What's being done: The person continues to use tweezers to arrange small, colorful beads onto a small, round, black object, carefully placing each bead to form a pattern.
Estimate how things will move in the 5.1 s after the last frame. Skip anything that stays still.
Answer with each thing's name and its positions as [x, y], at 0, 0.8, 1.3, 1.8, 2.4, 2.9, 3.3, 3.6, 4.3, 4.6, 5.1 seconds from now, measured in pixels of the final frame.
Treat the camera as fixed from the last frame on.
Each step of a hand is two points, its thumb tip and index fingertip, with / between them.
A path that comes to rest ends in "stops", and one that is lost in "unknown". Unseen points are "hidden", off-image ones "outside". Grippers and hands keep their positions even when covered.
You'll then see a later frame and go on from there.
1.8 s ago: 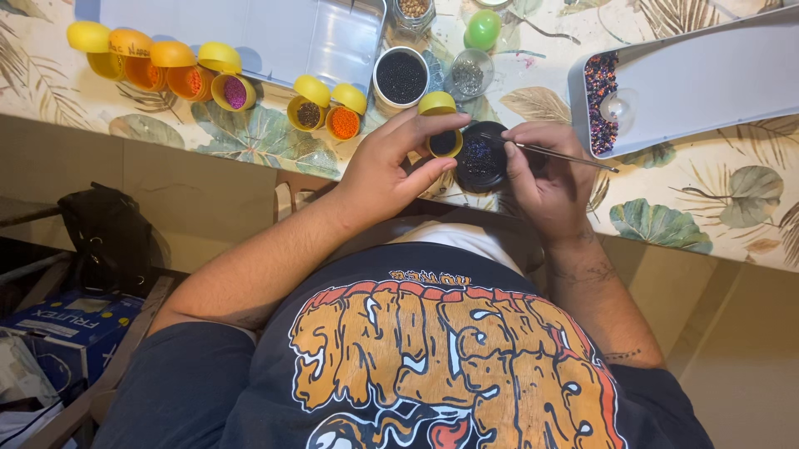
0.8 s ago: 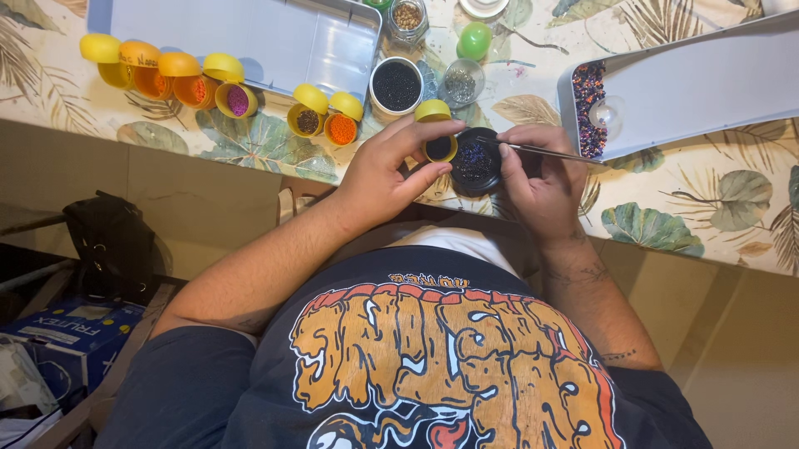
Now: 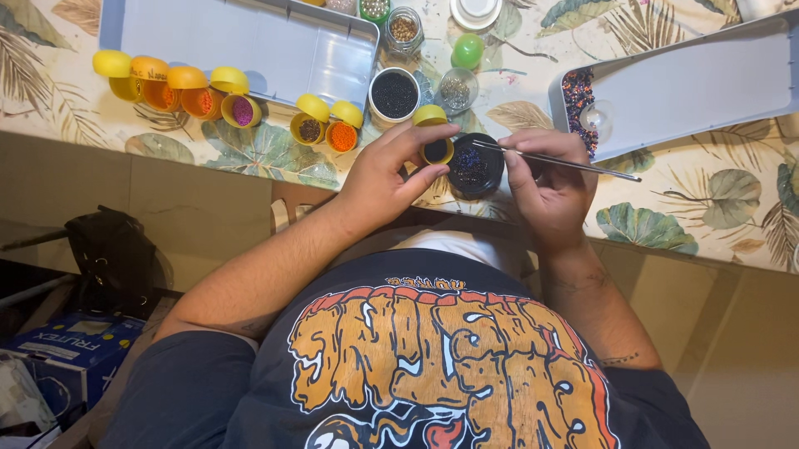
metal tweezers: [556, 161] [559, 164] [551, 162] [546, 164] [543, 163] [545, 164] [561, 167] [534, 169] [549, 165] [545, 164] [542, 161]
right hand: [506, 149]/[516, 149] [509, 152]/[521, 153] [512, 152]/[516, 153] [506, 156]/[509, 159] [504, 157]/[508, 158] [504, 157]/[508, 157] [504, 158]/[514, 157] [477, 160]/[489, 154] [505, 154]/[511, 155] stops

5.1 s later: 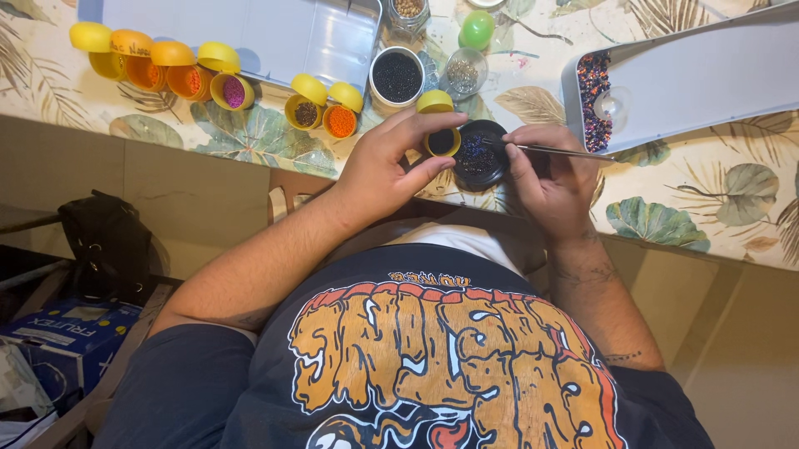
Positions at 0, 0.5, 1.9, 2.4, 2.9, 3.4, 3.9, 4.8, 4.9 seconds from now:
metal tweezers: [553, 151] [551, 164] [551, 156] [566, 157] [545, 166] [564, 161] stops
right hand: [510, 141]/[515, 143] [494, 152]/[508, 148] [511, 149]/[518, 151] [509, 145]/[517, 145] [494, 148]/[501, 150] [518, 149]/[526, 151] [522, 148]/[529, 150] stops

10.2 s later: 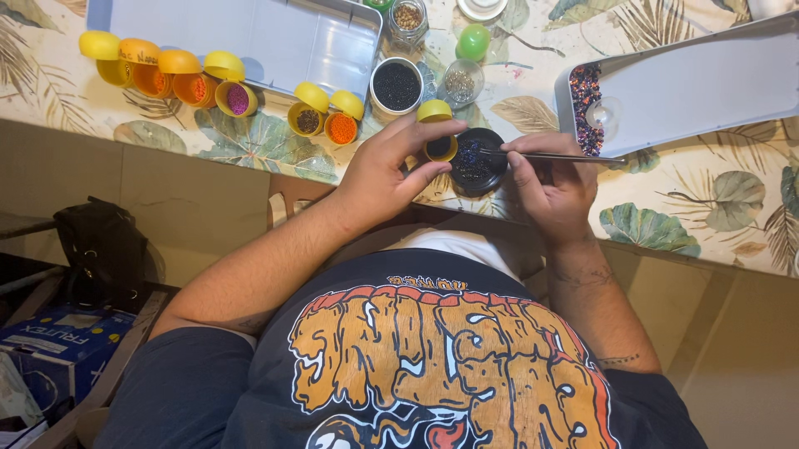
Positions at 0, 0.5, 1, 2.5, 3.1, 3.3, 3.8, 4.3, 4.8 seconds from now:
metal tweezers: [553, 156] [540, 173] [548, 159] [538, 170] [549, 158] [546, 158] stops
right hand: [513, 148]/[516, 149] [489, 164]/[501, 156] [509, 152]/[512, 155] [483, 159]/[493, 152] [510, 153]/[515, 156] [506, 153]/[511, 155] [505, 151]/[510, 151] stops

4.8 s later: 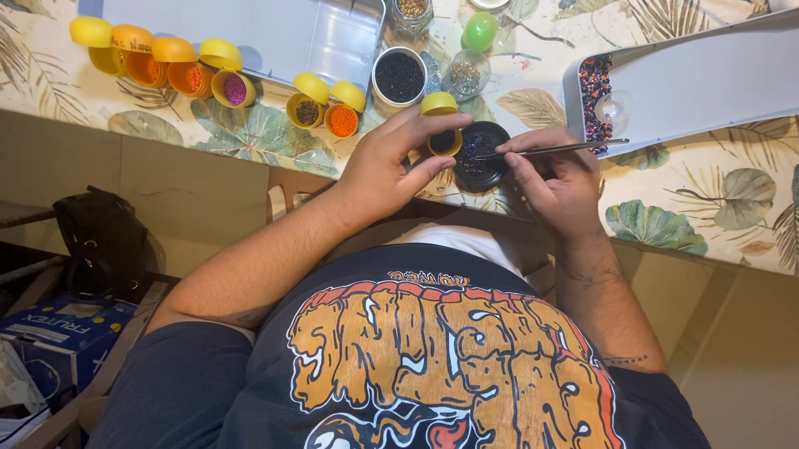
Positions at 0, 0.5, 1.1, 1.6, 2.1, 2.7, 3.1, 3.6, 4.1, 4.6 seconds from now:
metal tweezers: [551, 150] [574, 145] [563, 148] [549, 152] [557, 148] [566, 148] [558, 157] [551, 156] [568, 158] [551, 159]
right hand: [506, 150]/[510, 148] [518, 144]/[527, 140] [510, 147]/[520, 146] [501, 151]/[508, 147] [508, 148]/[514, 144] [509, 143]/[519, 139] [513, 153]/[520, 153] [508, 152]/[514, 152] [505, 147]/[516, 148] [508, 155]/[517, 156]

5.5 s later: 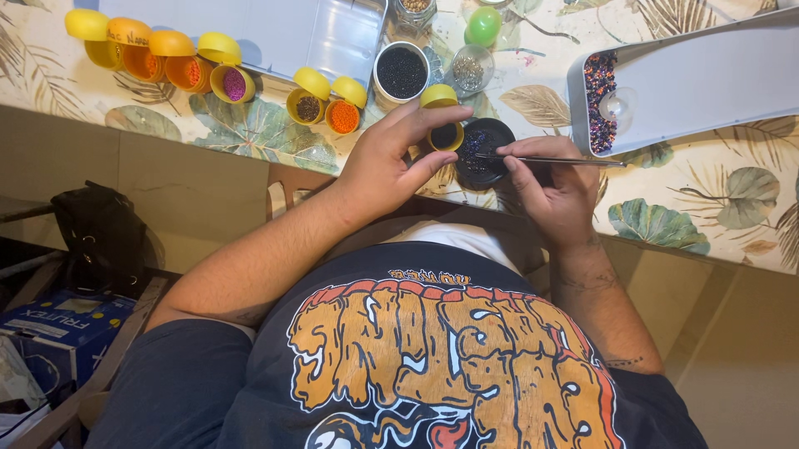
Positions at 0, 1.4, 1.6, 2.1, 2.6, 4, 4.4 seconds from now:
metal tweezers: [551, 160] [560, 155] [580, 143] [547, 157] [542, 159] [575, 153] [560, 161]
right hand: [510, 154]/[518, 154] [504, 144]/[514, 140] [524, 136]/[533, 134] [502, 152]/[509, 151] [497, 156]/[505, 152] [512, 142]/[522, 141] [519, 147]/[527, 147]

